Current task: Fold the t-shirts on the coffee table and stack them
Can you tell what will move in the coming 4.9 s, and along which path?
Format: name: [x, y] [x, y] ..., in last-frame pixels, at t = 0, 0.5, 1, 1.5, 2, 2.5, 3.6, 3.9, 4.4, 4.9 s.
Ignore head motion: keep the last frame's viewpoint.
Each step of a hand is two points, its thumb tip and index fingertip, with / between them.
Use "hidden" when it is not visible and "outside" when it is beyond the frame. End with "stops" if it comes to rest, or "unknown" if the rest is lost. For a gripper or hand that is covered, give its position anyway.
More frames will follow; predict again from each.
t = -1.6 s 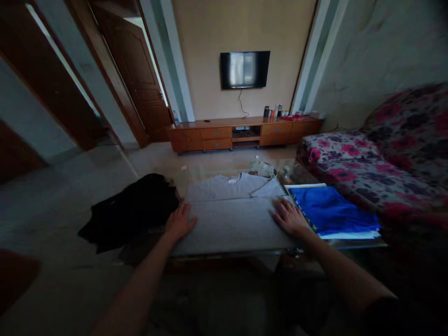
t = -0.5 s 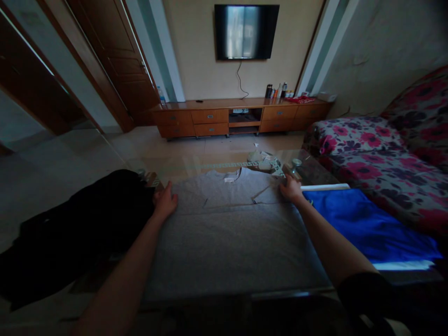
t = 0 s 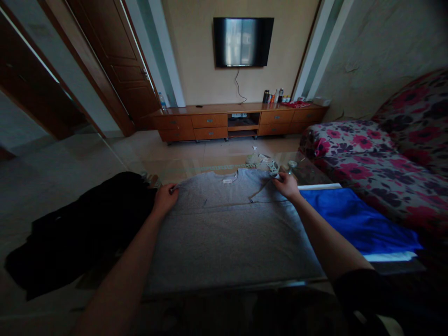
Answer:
gray t-shirt: [231, 227] [233, 230] [234, 245] [234, 241] stops
left hand: [178, 189]/[179, 186] [151, 225]/[155, 218] [177, 253]/[180, 246] [184, 263]/[186, 264] [193, 259]/[187, 231] [216, 269]/[213, 231] [225, 229]/[225, 211] [223, 230]/[217, 210] [196, 226]/[188, 209] [190, 225]/[180, 208]
right hand: [275, 180]/[275, 178] [311, 209]/[308, 206] [296, 238]/[286, 220] [292, 248]/[288, 247] [279, 244]/[281, 219] [254, 258]/[255, 225] [222, 226]/[224, 208] [234, 222]/[239, 205] [266, 218]/[269, 200] [269, 214]/[275, 199]

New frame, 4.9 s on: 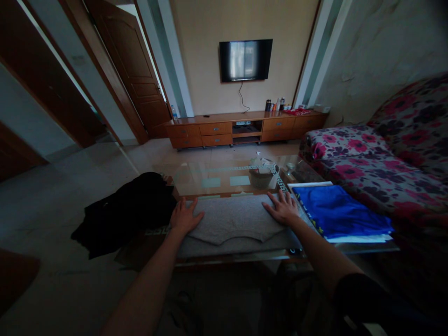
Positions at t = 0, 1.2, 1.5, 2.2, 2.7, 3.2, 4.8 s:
left hand: [202, 212]/[194, 199] [220, 215]/[216, 202] [226, 214]/[221, 201] [235, 218]/[236, 204] [227, 215]/[226, 204] [196, 214]/[189, 203] [199, 206]/[197, 202]
right hand: [266, 203]/[272, 192] [246, 210]/[249, 196] [241, 212]/[246, 197] [237, 213]/[236, 203] [246, 211]/[246, 201] [273, 203]/[281, 194] [252, 199]/[248, 205]

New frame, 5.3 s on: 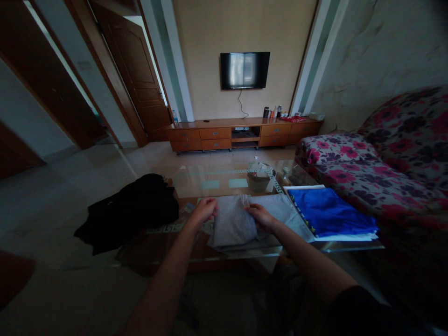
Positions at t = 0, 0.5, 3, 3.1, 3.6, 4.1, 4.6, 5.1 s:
gray t-shirt: [246, 221] [251, 219] [261, 221] [261, 219] [247, 207] [243, 208] [246, 216] [260, 211]
left hand: [218, 200]/[219, 204] [215, 208]/[216, 212] [220, 210]/[218, 215] [221, 209]/[219, 211] [216, 197]/[217, 192] [214, 193]/[214, 191] [209, 194]/[215, 193] [220, 210]/[217, 206]

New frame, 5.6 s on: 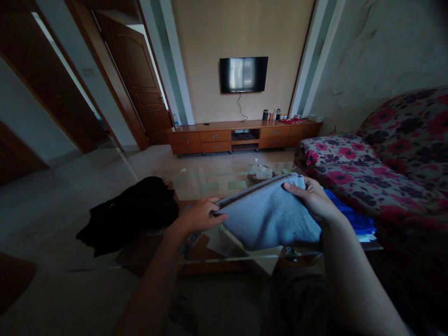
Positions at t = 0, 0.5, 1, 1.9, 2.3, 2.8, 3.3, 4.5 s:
gray t-shirt: [270, 214] [256, 231] [246, 231] [246, 230] [244, 224] [244, 223] [245, 225] [242, 230]
left hand: [226, 217]/[218, 222] [211, 212]/[208, 214] [211, 206]/[210, 203] [224, 260]/[223, 232] [213, 235]/[215, 224] [211, 233]/[209, 236] unknown
right hand: [285, 186]/[289, 189] [276, 192]/[276, 194] unknown

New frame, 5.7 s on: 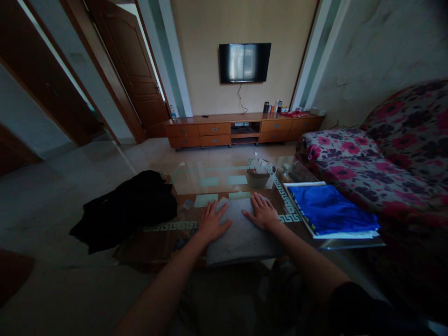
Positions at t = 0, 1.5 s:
left hand: [230, 222]/[225, 205] [245, 234]/[243, 219]

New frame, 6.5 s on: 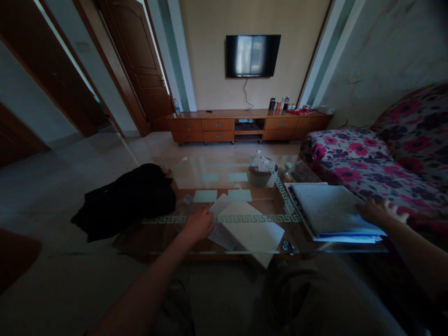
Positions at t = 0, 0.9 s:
left hand: [214, 223]/[213, 219] [145, 200]/[122, 192]
right hand: [352, 199]/[361, 197] [278, 195]/[282, 192]

